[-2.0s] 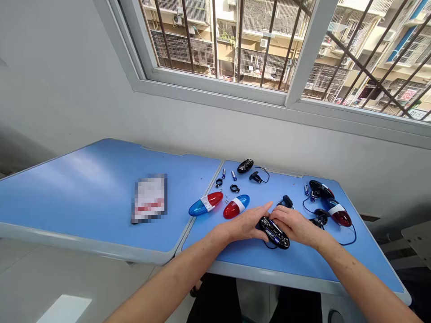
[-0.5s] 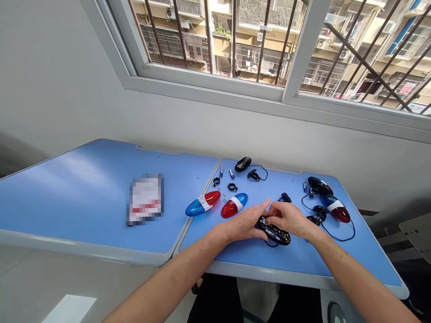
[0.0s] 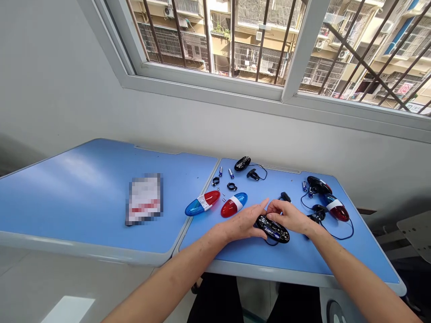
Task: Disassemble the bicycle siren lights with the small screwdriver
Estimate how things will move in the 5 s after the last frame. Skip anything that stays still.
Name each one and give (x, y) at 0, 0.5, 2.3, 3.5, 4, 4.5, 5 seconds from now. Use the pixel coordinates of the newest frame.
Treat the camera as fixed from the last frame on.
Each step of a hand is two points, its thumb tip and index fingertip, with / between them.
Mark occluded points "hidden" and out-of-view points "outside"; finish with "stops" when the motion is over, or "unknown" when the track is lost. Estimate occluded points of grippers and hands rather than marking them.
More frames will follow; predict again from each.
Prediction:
black oval siren base: (273, 230) (273, 228) hidden (276, 214) (277, 234) (272, 226) (269, 227)
blue AA battery: (271, 216) (280, 208) (236, 180) (239, 181) stops
left hand: (266, 241)/(270, 199) (268, 239)/(274, 208) unknown
right hand: (269, 215)/(269, 217) (276, 200)/(278, 203) (236, 178)/(238, 177) (281, 215)/(279, 207) (281, 223)/(272, 212) (275, 239)/(273, 213) (280, 238)/(269, 222)

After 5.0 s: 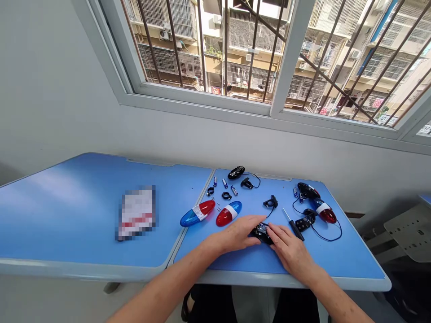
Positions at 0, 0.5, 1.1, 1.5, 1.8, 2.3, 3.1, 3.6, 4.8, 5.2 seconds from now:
left hand: (260, 243)/(268, 218) (260, 244)/(269, 207) (261, 248)/(271, 213) (261, 247)/(270, 211) (262, 248)/(271, 214) (262, 249)/(268, 208) stops
right hand: (274, 243)/(263, 228) (274, 246)/(261, 223) (272, 254)/(262, 227) (276, 256)/(262, 228) (274, 258)/(263, 232) (263, 229)/(262, 231) (271, 227)/(262, 230) (270, 226)/(263, 230) (265, 229)/(262, 234) (263, 229)/(259, 229)

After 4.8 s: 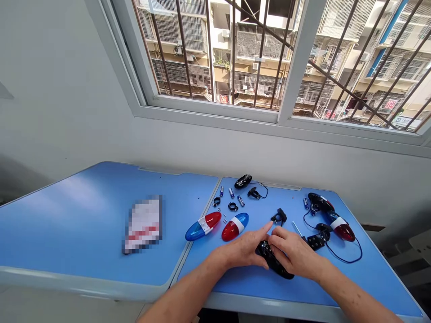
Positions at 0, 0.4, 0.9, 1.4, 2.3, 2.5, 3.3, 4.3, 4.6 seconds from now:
left hand: (271, 265)/(276, 220) (269, 271)/(275, 222) (273, 278)/(279, 224) (271, 274)/(276, 220) (271, 275)/(276, 220) (269, 277)/(275, 219) (269, 274)/(273, 217) (271, 272)/(274, 219) (270, 271)/(274, 219)
right hand: (275, 247)/(271, 252) (272, 245)/(268, 245) (276, 248)/(268, 247) (277, 248)/(266, 242) (271, 241)/(267, 247) (270, 240)/(268, 247) (275, 246)/(265, 243) stops

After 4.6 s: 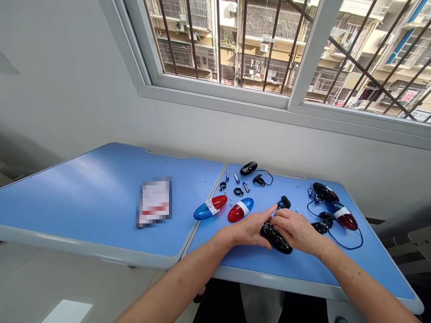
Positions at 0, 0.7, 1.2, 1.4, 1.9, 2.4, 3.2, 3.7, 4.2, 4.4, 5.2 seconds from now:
left hand: (272, 251)/(279, 206) (272, 241)/(282, 208) (269, 240)/(281, 201) (269, 241)/(282, 202) (271, 239)/(281, 201) (272, 241)/(281, 202) (280, 261)/(279, 209) (285, 260)/(280, 210) (285, 263)/(280, 210) (283, 267)/(278, 210) (289, 270)/(281, 211)
right hand: (277, 225)/(270, 227) (280, 229)/(274, 223) (282, 227)/(271, 217) (281, 226)/(272, 221) (278, 221)/(272, 224) (275, 225)/(276, 224) (280, 224)/(280, 224) (280, 226)/(278, 225) (279, 228)/(276, 226) (281, 230)/(276, 225) (282, 232)/(276, 226)

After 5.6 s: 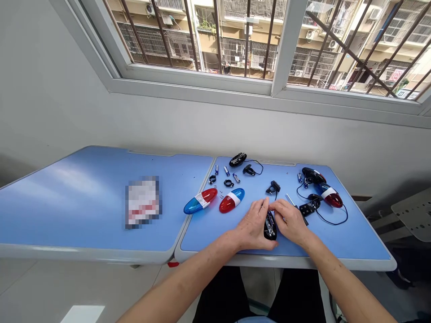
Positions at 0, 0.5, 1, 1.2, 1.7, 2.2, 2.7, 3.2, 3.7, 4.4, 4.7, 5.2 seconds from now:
black oval siren base: (270, 225) (270, 226) (270, 226) (270, 226) (269, 226) (269, 226) (268, 226) (261, 226) (256, 225) (258, 226) (260, 224) (262, 221)
blue AA battery: (271, 220) (272, 218) (272, 217) (272, 217) (272, 215) (271, 213) (278, 206) (257, 179) (240, 176) stops
left hand: (275, 247)/(273, 198) (274, 245)/(274, 199) (274, 246)/(275, 199) (275, 246)/(276, 200) (274, 246)/(273, 199) (274, 241)/(271, 197) (274, 241)/(268, 197) (271, 244)/(268, 198) (274, 245)/(267, 200) (275, 247)/(268, 199) (273, 244)/(268, 199) (268, 238)/(261, 194)
right hand: (277, 213)/(267, 212) (278, 209)/(267, 212) (280, 211)/(267, 211) (280, 211)/(268, 211) (281, 211)/(272, 212) (271, 213)/(269, 213) (276, 205)/(272, 201) (255, 181)/(255, 182) (239, 175)/(243, 177) (241, 177)/(244, 177) (247, 176)/(250, 177) (280, 215)/(275, 210)

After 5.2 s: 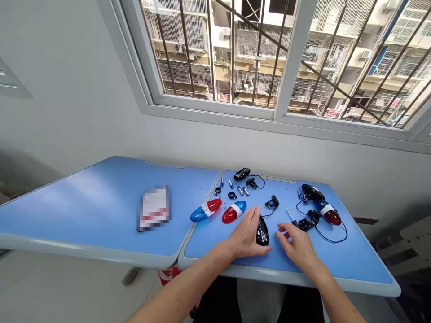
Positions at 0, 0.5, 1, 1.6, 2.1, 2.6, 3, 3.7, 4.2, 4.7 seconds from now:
black oval siren base: (262, 231) (259, 241) (266, 210) (266, 190) stops
black wired button switch: (273, 203) (268, 207) (280, 194) (271, 183) (273, 183) stops
black mounting bracket: (306, 224) (306, 224) (306, 224) (306, 224) (306, 224) (306, 224) (306, 224) (306, 222) (317, 219) (302, 225)
left hand: (268, 252)/(263, 207) (263, 262)/(262, 212) (273, 231)/(272, 194) (273, 200)/(263, 176) (270, 204)/(263, 178) (272, 209)/(276, 192) (266, 239)/(275, 230) (265, 238)/(269, 233) (266, 237)/(271, 232) (297, 232)/(303, 215)
right hand: (280, 229)/(275, 224) (278, 214)/(268, 199) (279, 198)/(278, 193) (272, 185)/(274, 182) unknown

